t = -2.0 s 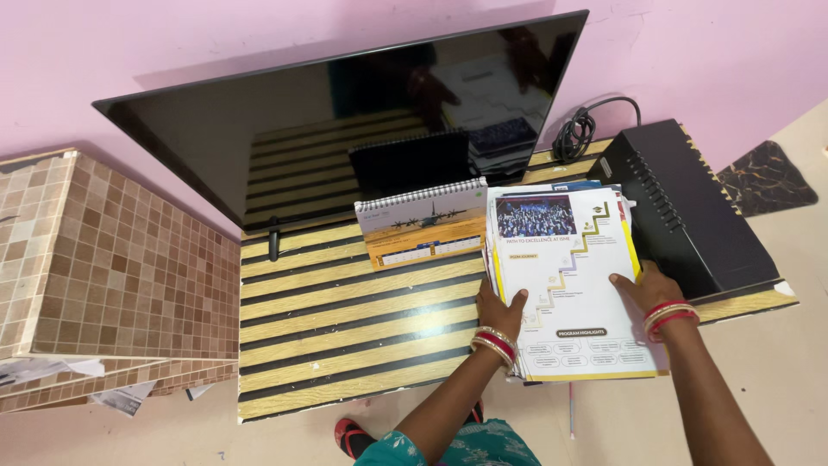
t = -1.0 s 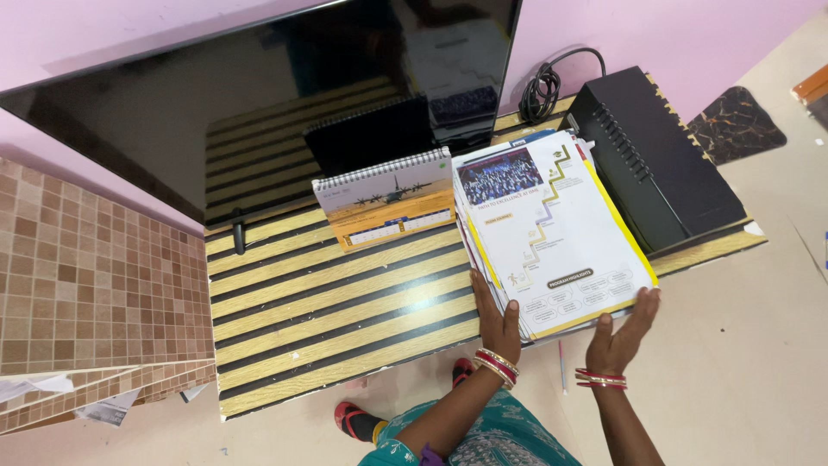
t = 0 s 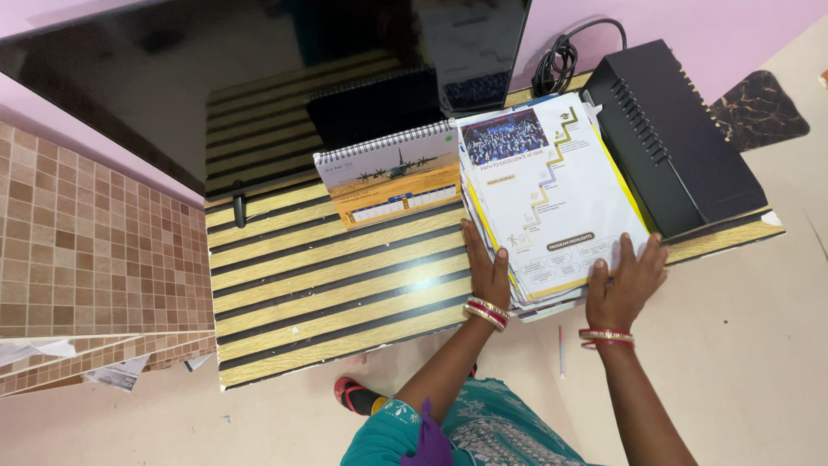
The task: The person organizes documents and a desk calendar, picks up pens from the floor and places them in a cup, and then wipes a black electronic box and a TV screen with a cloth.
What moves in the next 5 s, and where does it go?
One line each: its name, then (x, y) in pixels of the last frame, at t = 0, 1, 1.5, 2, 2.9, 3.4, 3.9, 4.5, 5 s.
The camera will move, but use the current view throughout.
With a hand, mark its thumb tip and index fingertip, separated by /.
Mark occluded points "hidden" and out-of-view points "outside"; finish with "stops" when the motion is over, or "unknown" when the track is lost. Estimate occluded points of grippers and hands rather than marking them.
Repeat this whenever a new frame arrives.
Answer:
stack of documents: (550, 201) (551, 188) (553, 192) (526, 193) stops
spiral desk calendar: (391, 175) (391, 175) (391, 175) (405, 165) (278, 234) (283, 228) (279, 226) (279, 243) (278, 239)
left hand: (503, 248)/(465, 223) (508, 256)/(472, 229) (386, 220)/(337, 218) (344, 172)/(324, 159) (209, 230)/(192, 220) (220, 238)/(199, 222) (218, 238)/(193, 221) (227, 278)/(207, 268) (232, 284)/(194, 269)
right hand: (598, 260)/(626, 237) (576, 280)/(597, 246) (527, 214)/(551, 181) (450, 142)/(464, 115) (325, 212)/(337, 181) (330, 203)/(338, 175) (326, 210)/(340, 179) (318, 198)/(314, 177) (327, 210)/(322, 184)

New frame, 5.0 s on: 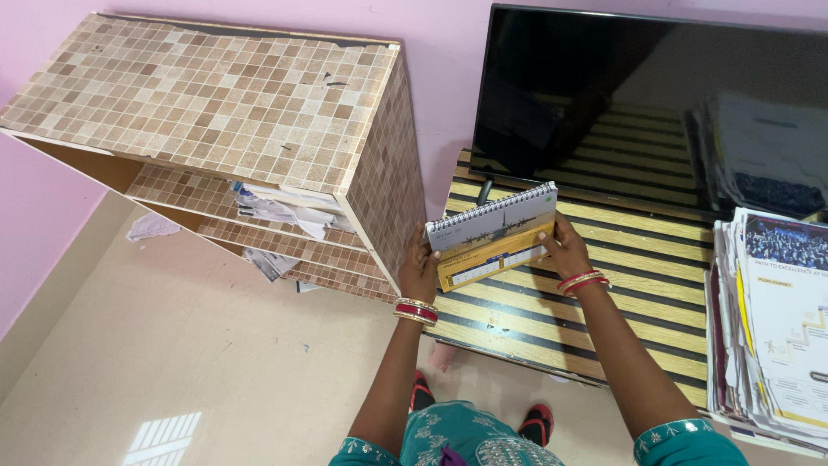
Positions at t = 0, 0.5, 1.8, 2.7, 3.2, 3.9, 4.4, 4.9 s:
left hand: (439, 253)/(418, 224) (434, 249)/(414, 219) (448, 212)/(437, 185) (441, 214)/(433, 196) (451, 211)/(440, 190) (444, 232)/(427, 207) (471, 345)/(460, 302) (470, 371)/(468, 333)
right hand: (540, 235)/(546, 210) (530, 221)/(538, 197) (546, 256)/(549, 250) (537, 257)/(549, 246) (547, 247)/(565, 234) (545, 260)/(574, 244) (528, 341)/(555, 319) (515, 369)/(535, 346)

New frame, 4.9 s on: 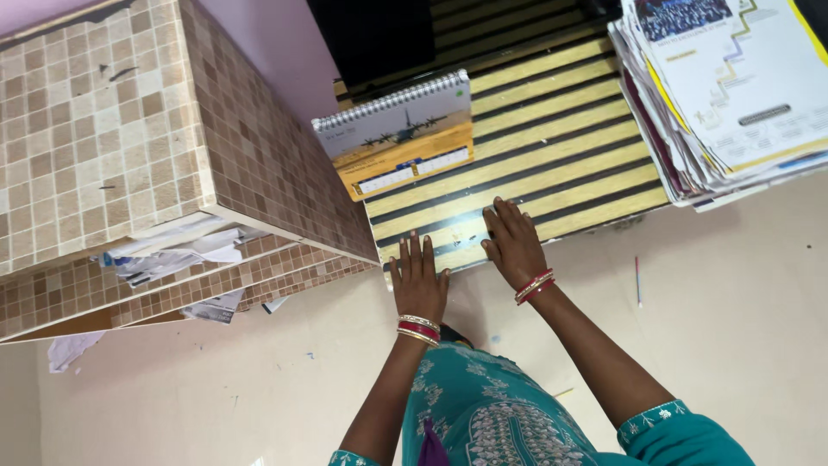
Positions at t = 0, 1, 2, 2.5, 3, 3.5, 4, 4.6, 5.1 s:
pink cup: (428, 285) (428, 285) (437, 285) (481, 349) (539, 348) (458, 222) (452, 216) (484, 206) (484, 206)
left hand: (447, 269)/(425, 237) (456, 401)/(447, 380) (426, 298)/(418, 284) (482, 370)/(474, 337) (535, 369)/(505, 310) (460, 245)/(422, 193) (443, 247)/(426, 204) (443, 287)/(431, 251) (507, 357)/(514, 342)
right hand: (484, 241)/(489, 210) (557, 421)/(557, 406) (437, 305)/(443, 283) (483, 361)/(486, 348) (533, 367)/(549, 314) (454, 246)/(473, 190) (461, 247)/(476, 197) (511, 314)/(538, 284) outside

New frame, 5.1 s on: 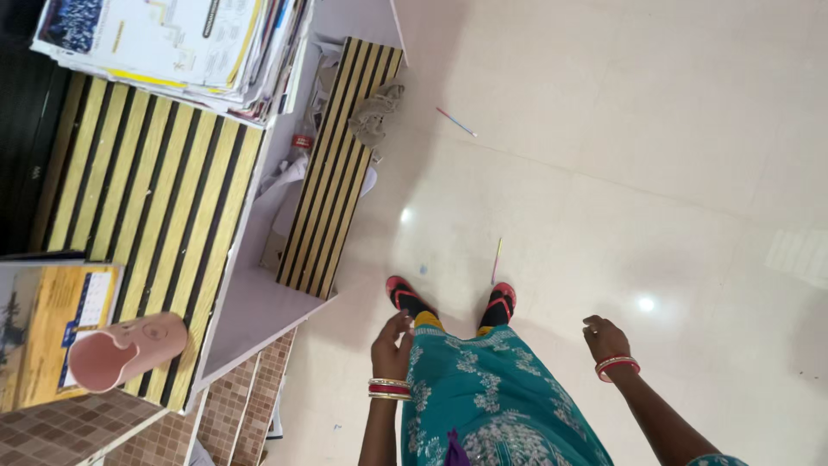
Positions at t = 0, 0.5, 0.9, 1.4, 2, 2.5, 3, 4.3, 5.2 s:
yellow and pink pencil: (495, 260) (495, 260) (519, 155) (477, 159) (475, 112) outside outside outside outside
pink and blue pencil: (455, 122) (455, 122) (455, 122) (455, 122) (478, 137) outside outside hidden hidden
left hand: (409, 328)/(403, 311) (513, 225)/(510, 216) (508, 180)/(501, 163) (485, 165)/(489, 168) (491, 117)/(493, 115) outside outside outside outside
right hand: (582, 326)/(582, 317) (535, 193)/(537, 196) (521, 160)/(527, 161) (490, 118)/(494, 112) (495, 118)/(495, 108) outside outside outside outside

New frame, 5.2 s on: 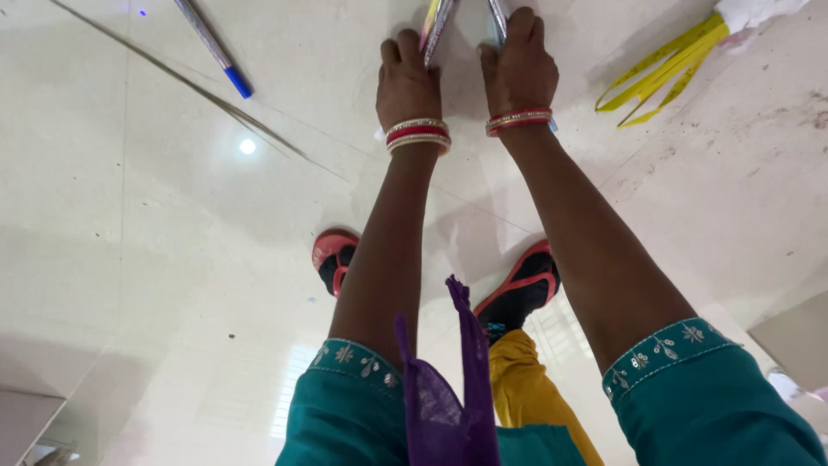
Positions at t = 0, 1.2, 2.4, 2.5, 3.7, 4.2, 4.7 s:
yellow and pink pencil: (428, 26) outside outside outside outside outside outside
purple-capped marker: (439, 26) (425, 372) outside outside outside outside outside
blue-capped marker: (507, 41) outside outside outside outside outside outside
left hand: (432, 67)/(415, 46) outside outside outside outside outside outside
right hand: (481, 44)/(507, 25) outside outside outside outside outside outside

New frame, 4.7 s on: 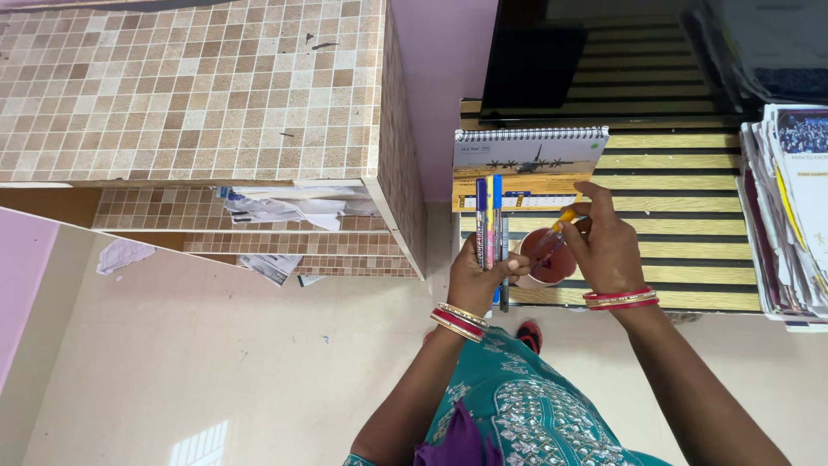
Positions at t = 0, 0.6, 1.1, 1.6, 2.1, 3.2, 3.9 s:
yellow and pink pencil: (490, 233) (495, 229) (528, 240) (463, 214) (547, 252) (547, 234) (580, 258)
pink and blue pencil: hidden (504, 229) (543, 241) (483, 232) (564, 268) (578, 256) (567, 261)
purple-capped marker: (481, 227) (487, 228) (521, 237) (454, 225) (532, 253) (520, 228) (481, 219)
blue-capped marker: (497, 233) (514, 229) (551, 246) (597, 258) hidden (558, 245) (558, 245)
grey pen with black cap: (505, 261) (576, 259) hidden hidden hidden hidden hidden
left hand: (516, 257)/(504, 241) (517, 258)/(518, 248) (549, 277)/(540, 247) (485, 245)/(486, 244) (546, 288)/(553, 270) (524, 263)/(525, 259) (473, 239)/(490, 246)
right hand: (562, 221)/(581, 183) (602, 230)/(606, 219) (569, 249)/(577, 216) (611, 252)/(644, 233) (570, 261)/(579, 225) (609, 250)/(624, 234) (610, 246)/(620, 231)

